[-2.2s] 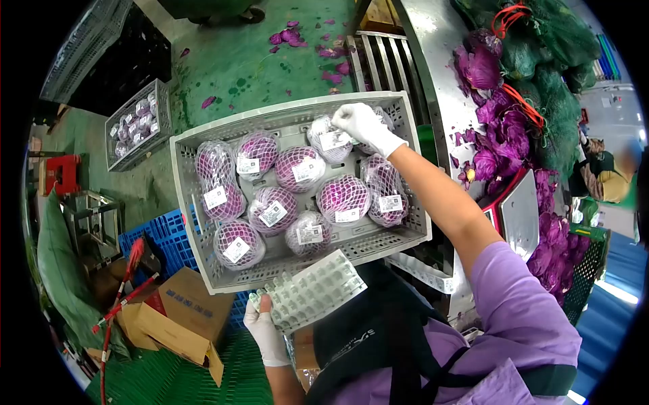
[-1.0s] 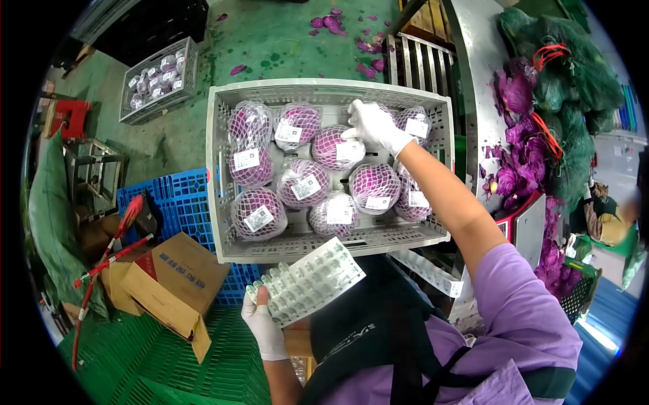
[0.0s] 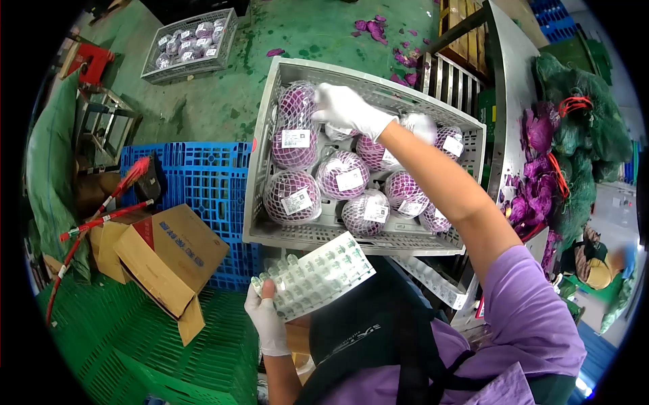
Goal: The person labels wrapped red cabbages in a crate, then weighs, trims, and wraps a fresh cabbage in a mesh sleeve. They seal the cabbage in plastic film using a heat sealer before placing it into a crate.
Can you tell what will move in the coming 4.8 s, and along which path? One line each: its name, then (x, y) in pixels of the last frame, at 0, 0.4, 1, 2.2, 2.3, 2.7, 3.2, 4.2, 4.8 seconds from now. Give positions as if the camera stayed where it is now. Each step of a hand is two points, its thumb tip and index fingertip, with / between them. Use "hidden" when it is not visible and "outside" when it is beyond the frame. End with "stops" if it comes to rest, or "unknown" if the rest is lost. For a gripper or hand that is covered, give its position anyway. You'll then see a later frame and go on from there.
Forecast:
sheet of small green stickers: (316, 276) (314, 279) (329, 290) (311, 297) (308, 295) (308, 290) (309, 287) (332, 283) (333, 283)
left hand: (267, 281)/(271, 279) (263, 283)/(266, 281) (288, 281)/(287, 279) (274, 290)/(277, 291) (271, 290)/(274, 291) (270, 286)/(273, 286) (271, 284)/(275, 285) (295, 279)/(298, 279) (299, 280)/(302, 280)
right hand: (315, 115)/(319, 98) (297, 120)/(294, 108) (277, 286)/(272, 259) (290, 189)/(308, 184) (300, 183)/(321, 178) (340, 166)/(345, 166) (371, 193)/(371, 178) (412, 193)/(415, 182) (422, 195)/(432, 183)

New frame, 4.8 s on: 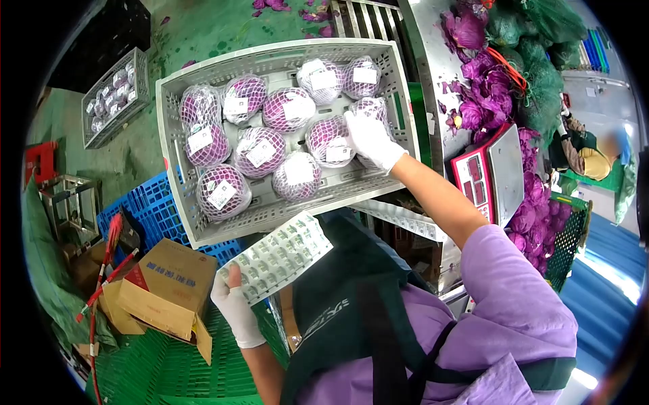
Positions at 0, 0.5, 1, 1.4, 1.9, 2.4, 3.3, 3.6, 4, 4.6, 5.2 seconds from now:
sheet of small green stickers: (278, 258) (293, 253) (302, 254) (342, 241) (438, 93) (472, 78) (482, 76) stops
gray crate of wrapped cabbages: (287, 140) (287, 140) (287, 140) (287, 140) (287, 140) (287, 140) (287, 126) (289, 124) (288, 131) (142, 190) (53, 147)
left hand: (232, 267)/(239, 266) (247, 260)/(253, 260) (257, 261)/(262, 261) (292, 244)/(294, 242) (350, 222)/(336, 205) (352, 223)/(337, 211) (186, 203)/(178, 206) (179, 166)/(176, 170) (178, 173)/(181, 175) (48, 270)/(59, 262) unknown
right hand: (343, 137)/(350, 121) (367, 120)/(369, 120) (377, 117)/(377, 111) (403, 194)/(380, 184) (488, 97)/(483, 94) (513, 90)/(522, 88) (409, 118)/(409, 116) (401, 104)/(398, 110) (408, 99)/(410, 111) (288, 79)/(298, 112) unknown

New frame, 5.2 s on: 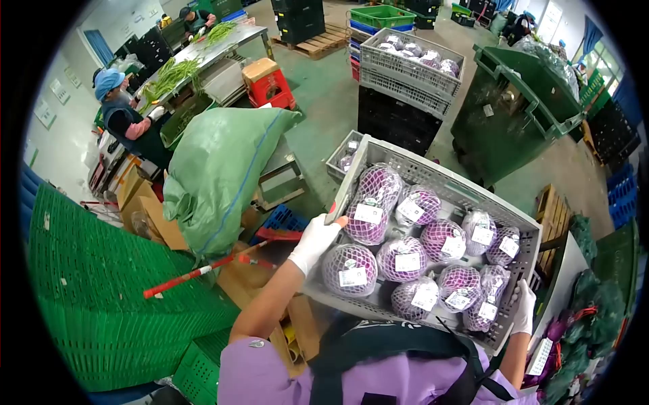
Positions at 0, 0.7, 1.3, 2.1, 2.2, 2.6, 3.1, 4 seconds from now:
gray crate of wrapped cabbages: (428, 246) (421, 182) (383, 152) (378, 159) stops
left hand: (344, 218)/(340, 221) (361, 132)/(360, 137) (344, 120)/(339, 128) (346, 133)/(341, 137) (347, 133)/(342, 136) (345, 134)/(340, 137) (345, 134)/(339, 137) (336, 158)/(337, 161)
right hand: (523, 280)/(518, 284) (500, 226)/(496, 230) (438, 179)/(436, 181) (424, 181)/(424, 182) (427, 184)/(428, 186) (432, 190)/(435, 192) (418, 198)/(422, 198) (397, 199)/(394, 203)

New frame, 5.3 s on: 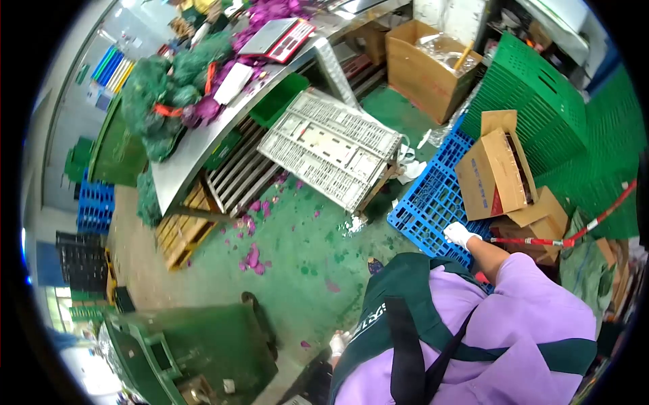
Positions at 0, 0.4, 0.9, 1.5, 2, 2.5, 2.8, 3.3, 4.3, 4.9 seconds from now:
left hand: (338, 328)/(343, 326) (299, 253)/(301, 255) (370, 158)/(368, 165) (374, 118)/(374, 129) (368, 102)/(369, 103) (396, 112)/(400, 114) (375, 130)/(375, 135) (323, 162)/(315, 167) (361, 135)/(364, 142) (380, 154)/(373, 166)
right hand: (444, 231)/(444, 237) (445, 199)/(449, 199) (477, 138)/(479, 144) (463, 66)/(463, 72) (391, 34)/(391, 38) (359, 54)/(358, 59) (344, 79)/(343, 84) (332, 129)/(323, 136) (303, 124)/(290, 131) (283, 102)/(277, 112)

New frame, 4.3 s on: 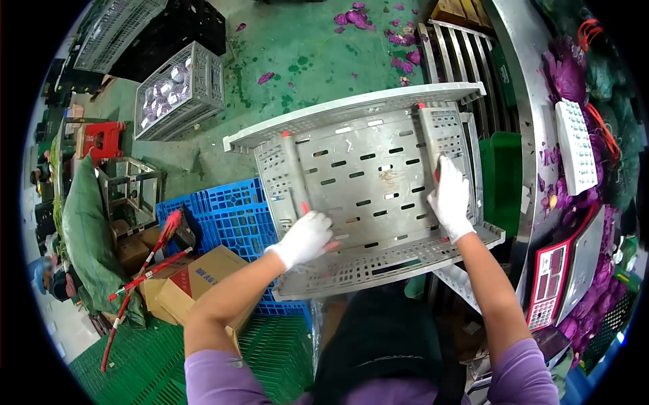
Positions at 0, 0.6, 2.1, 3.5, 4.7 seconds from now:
empty gray folding crate: (363, 187) (369, 191) (411, 193) stops
large red cabbage: hidden hidden (582, 351) (593, 342) (587, 288)
left hand: (331, 245)/(319, 241) (257, 247)/(238, 223) (574, 346)/(590, 336) (594, 352)/(585, 356) (588, 320)/(611, 290)
right hand: (438, 188)/(443, 158) (497, 194)/(490, 169) outside outside outside

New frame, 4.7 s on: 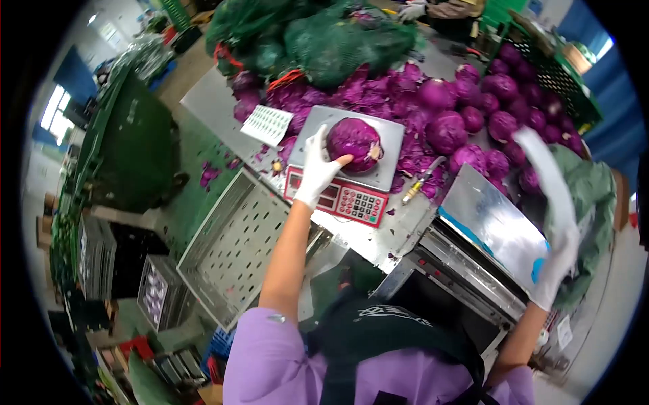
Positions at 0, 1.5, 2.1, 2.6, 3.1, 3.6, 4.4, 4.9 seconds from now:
white foam mesh sleeve: (550, 187) (368, 252) (351, 202) (351, 150) (342, 144) (367, 188) (364, 177) (344, 250)
left hand: (352, 159)/(325, 125) (328, 212)/(356, 217) (312, 193)/(317, 187) (324, 141)/(330, 137) (302, 119)/(318, 116) (326, 145)/(354, 146) (294, 138)/(314, 144) (328, 162)/(362, 157)
right hand: (565, 233)/(567, 222) (397, 218)/(386, 220) (397, 186)/(387, 195) (391, 133)/(380, 131) (381, 138)/(372, 135) (355, 181)/(353, 176) (417, 146)/(421, 129) (360, 179)/(359, 170)

